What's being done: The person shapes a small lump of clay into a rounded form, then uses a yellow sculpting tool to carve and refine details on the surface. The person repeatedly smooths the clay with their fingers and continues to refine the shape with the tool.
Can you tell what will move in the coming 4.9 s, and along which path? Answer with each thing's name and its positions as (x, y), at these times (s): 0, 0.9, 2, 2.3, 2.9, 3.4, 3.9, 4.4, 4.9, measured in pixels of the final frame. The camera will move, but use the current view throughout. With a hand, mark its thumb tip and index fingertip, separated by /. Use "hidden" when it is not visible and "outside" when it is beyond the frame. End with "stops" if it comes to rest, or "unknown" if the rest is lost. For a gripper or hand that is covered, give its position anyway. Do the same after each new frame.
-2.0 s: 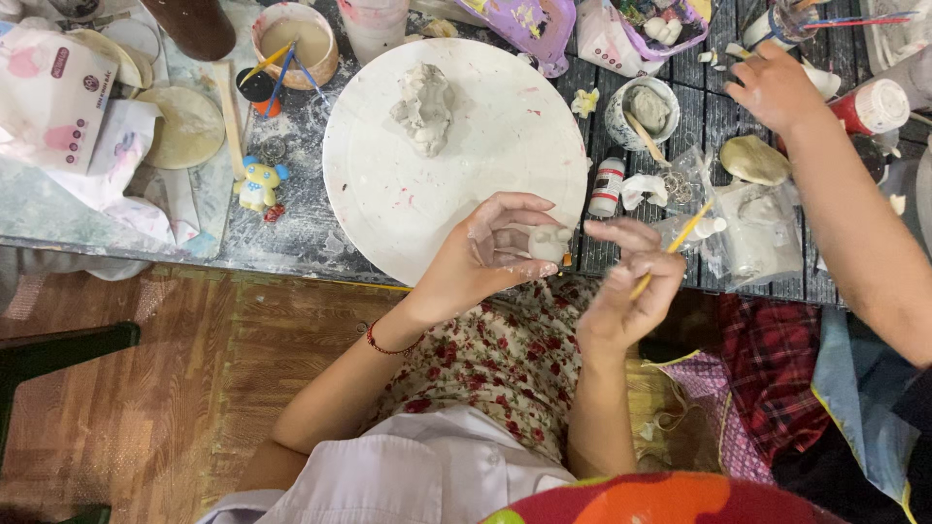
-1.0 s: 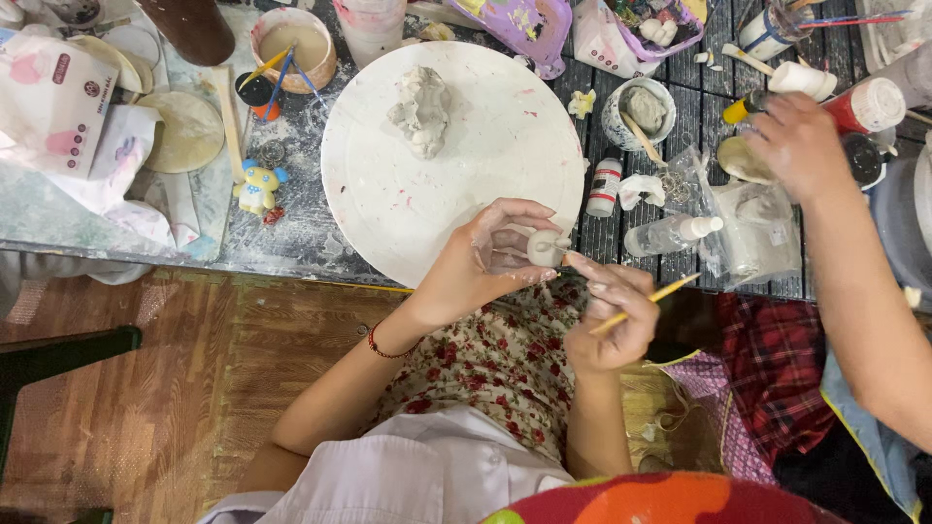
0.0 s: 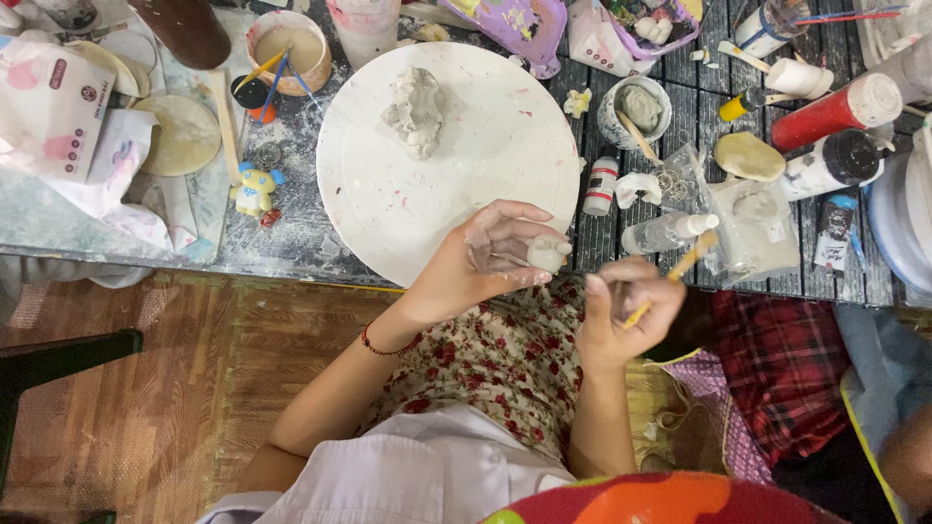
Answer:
yellow sculpting tool: (668, 281) (652, 260) (609, 305) (609, 305) (608, 306) (611, 308) (673, 319) hidden hidden
small clear spray bottle: (667, 233) (667, 233) (667, 233) (667, 233) (667, 233) (667, 233) (667, 233) (666, 228) (588, 324)
left hand: (536, 276)/(543, 218) (540, 286)/(543, 223) (541, 286)/(547, 228) (542, 287)/(548, 231) (543, 289)/(549, 232) (544, 288)/(552, 238) (544, 283)/(549, 235) (543, 279)/(542, 223) (540, 276)/(540, 217)
right hand: (598, 275)/(633, 293) (687, 322)/(641, 289) (604, 298)/(622, 299) (608, 295)/(626, 299) (608, 295)/(623, 299) (611, 294)/(623, 300) (716, 326)/(692, 307) (639, 217)/(724, 209) (568, 324)/(638, 269)

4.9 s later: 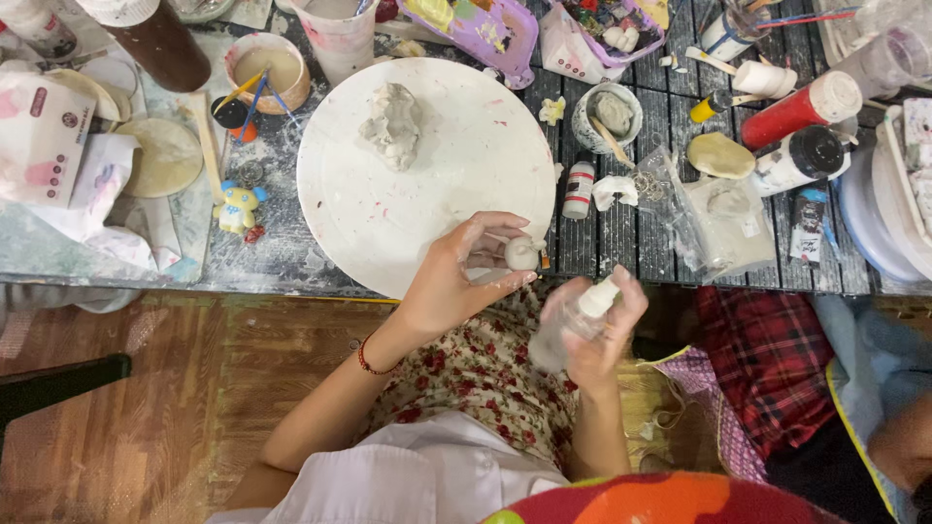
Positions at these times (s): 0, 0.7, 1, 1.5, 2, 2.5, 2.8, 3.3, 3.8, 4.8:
small rounded clay piece: (521, 253) (520, 253) (519, 253) (518, 252) (518, 253) (519, 256) (519, 260) (524, 272) (528, 280) (529, 280)
yellow sculpting tool: hidden (581, 340) (581, 347) hidden hidden hidden (649, 324) (608, 309) (617, 287) (619, 291)
small clear spray bottle: (574, 325) (565, 316) (566, 318) (619, 291) (592, 310) (632, 237) stops
left hand: (525, 280)/(521, 222) (523, 281)/(521, 223) (522, 282)/(520, 222) (525, 280)/(520, 221) (525, 281)/(521, 222) (520, 281)/(529, 236) (518, 285)/(528, 242) (517, 296)/(535, 253) (524, 305)/(542, 265) (524, 305)/(541, 266)
right hand: (555, 326)/(620, 269) (542, 306)/(583, 286) (540, 311)/(580, 296) (600, 276)/(637, 252) (585, 293)/(638, 271) (621, 231)/(690, 220) (696, 358)/(677, 306) (604, 305)/(608, 303) (608, 286)/(607, 277) (605, 291)/(609, 280)

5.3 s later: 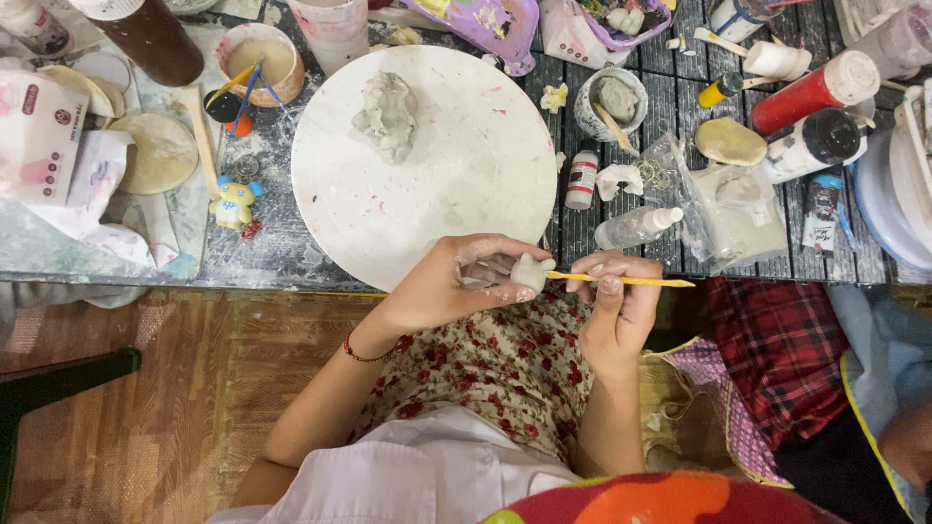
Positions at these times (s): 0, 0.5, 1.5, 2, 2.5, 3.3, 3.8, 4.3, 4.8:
yellow sculpting tool: (620, 279) (620, 282) (615, 283) (622, 288) (622, 286) (596, 312) (610, 309) (604, 310) (612, 310)
left hand: (525, 297)/(542, 256) (524, 297)/(542, 257) (528, 301)/(544, 259) (529, 302)/(544, 258) (529, 302)/(543, 257) (527, 301)/(536, 237) stops
right hand: (612, 279)/(611, 269) (613, 284)/(612, 273) (604, 283)/(605, 273) (610, 286)/(611, 275) (614, 288)/(614, 276) (579, 303)/(600, 299) (596, 302)/(614, 294) (586, 301)/(605, 296) (598, 301)/(615, 296)

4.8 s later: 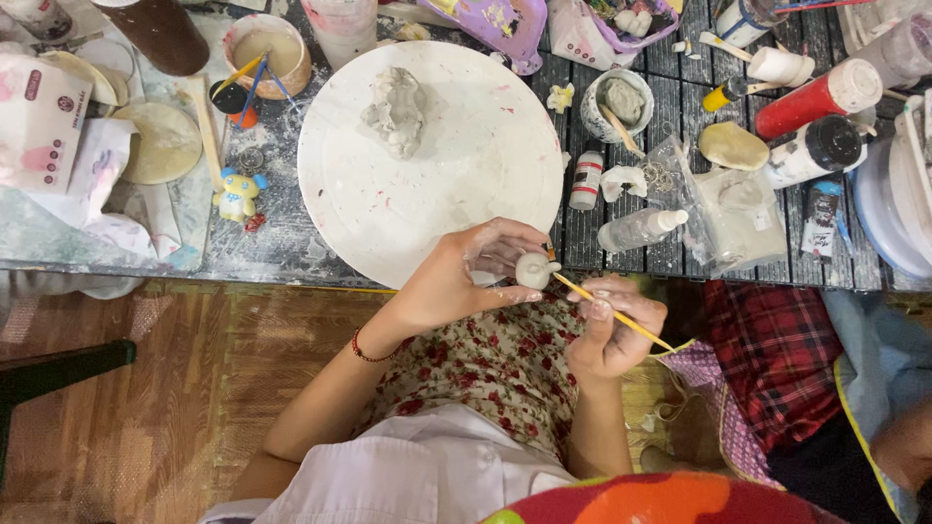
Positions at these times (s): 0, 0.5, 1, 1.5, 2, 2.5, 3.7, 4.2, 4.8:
yellow sculpting tool: (613, 311) (608, 311) (605, 309) (601, 308) (574, 326) (573, 328) (574, 319) (572, 328) (563, 329)
right hand: (599, 302)/(616, 297) (592, 302)/(610, 297) (588, 297)/(605, 294) (583, 294)/(601, 295) (560, 314)/(577, 314) (558, 309)/(577, 312) (561, 307)/(584, 308) (561, 313)/(584, 316) (554, 316)/(571, 319)

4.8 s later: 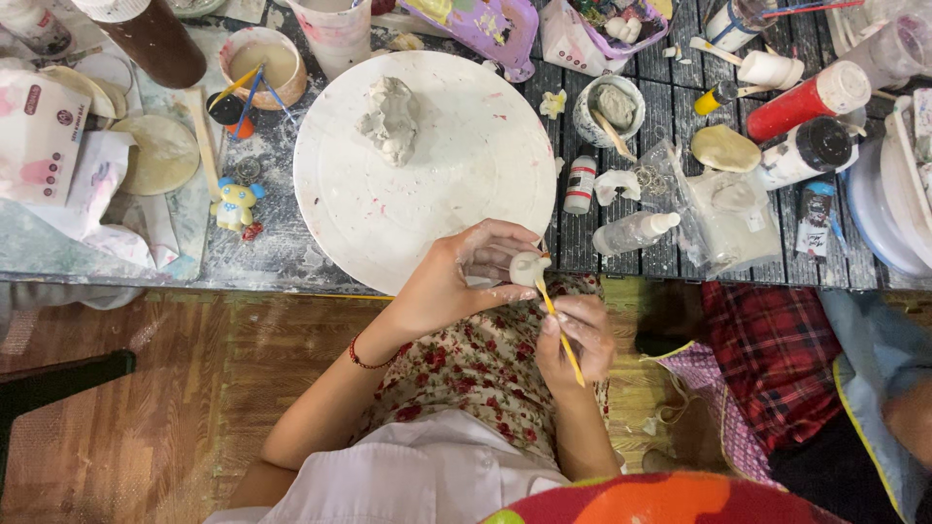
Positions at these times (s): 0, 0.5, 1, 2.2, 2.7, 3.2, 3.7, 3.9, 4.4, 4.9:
yellow sculpting tool: (561, 332) (633, 288) (629, 264) (630, 277) (612, 278) (604, 286) (603, 286) (607, 279) (610, 286) (598, 288)
left hand: (525, 297)/(530, 239) (529, 298)/(534, 236) (528, 299)/(537, 241) (529, 296)/(530, 235) (528, 297)/(530, 239) (523, 295)/(531, 232) (524, 288)/(527, 235) (520, 284)/(526, 234) (508, 283)/(532, 238) (510, 283)/(531, 237)
right hand: (551, 319)/(568, 322) (627, 283)/(627, 279) (622, 258)/(623, 255) (611, 265)/(620, 264) (589, 268)/(602, 268) (577, 271)/(592, 274) (579, 270)/(595, 273) (586, 264)/(600, 269) (590, 269)/(605, 274) (583, 273)/(599, 277)

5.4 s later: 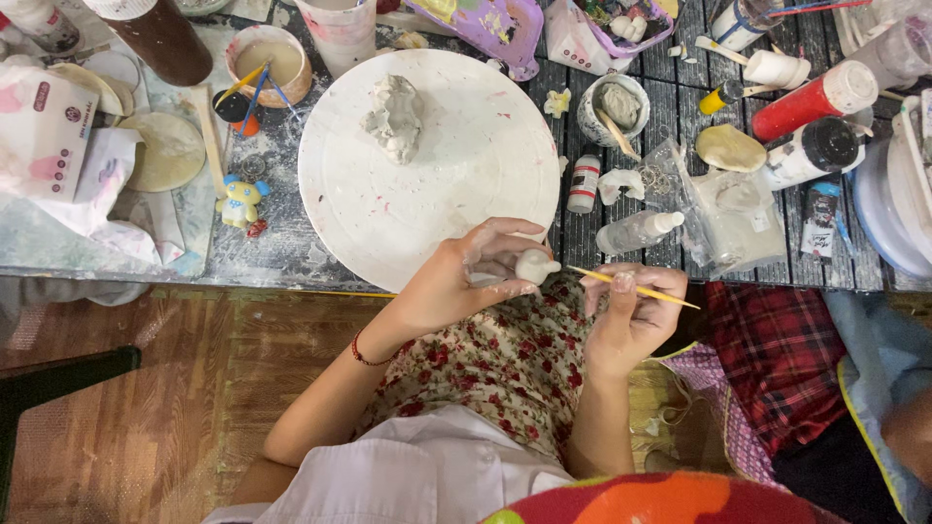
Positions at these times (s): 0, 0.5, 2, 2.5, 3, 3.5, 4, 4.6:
small rounded clay piece: (534, 266) (532, 262) (494, 225) (464, 223) stops
yellow sculpting tool: (633, 287) (617, 293) (514, 216) stops
left hand: (529, 291)/(538, 230) (524, 287)/(534, 227) (507, 249)/(475, 169) (482, 263)/(440, 156) (489, 237)/(579, 205) (529, 262)/(609, 238) (514, 257)/(596, 241) (517, 262)/(598, 245)
right hand: (627, 276)/(638, 278) (615, 288)/(624, 285) (529, 248)/(538, 243) (544, 277)/(551, 276) (522, 358)/(531, 334) (535, 394)/(545, 343) stops

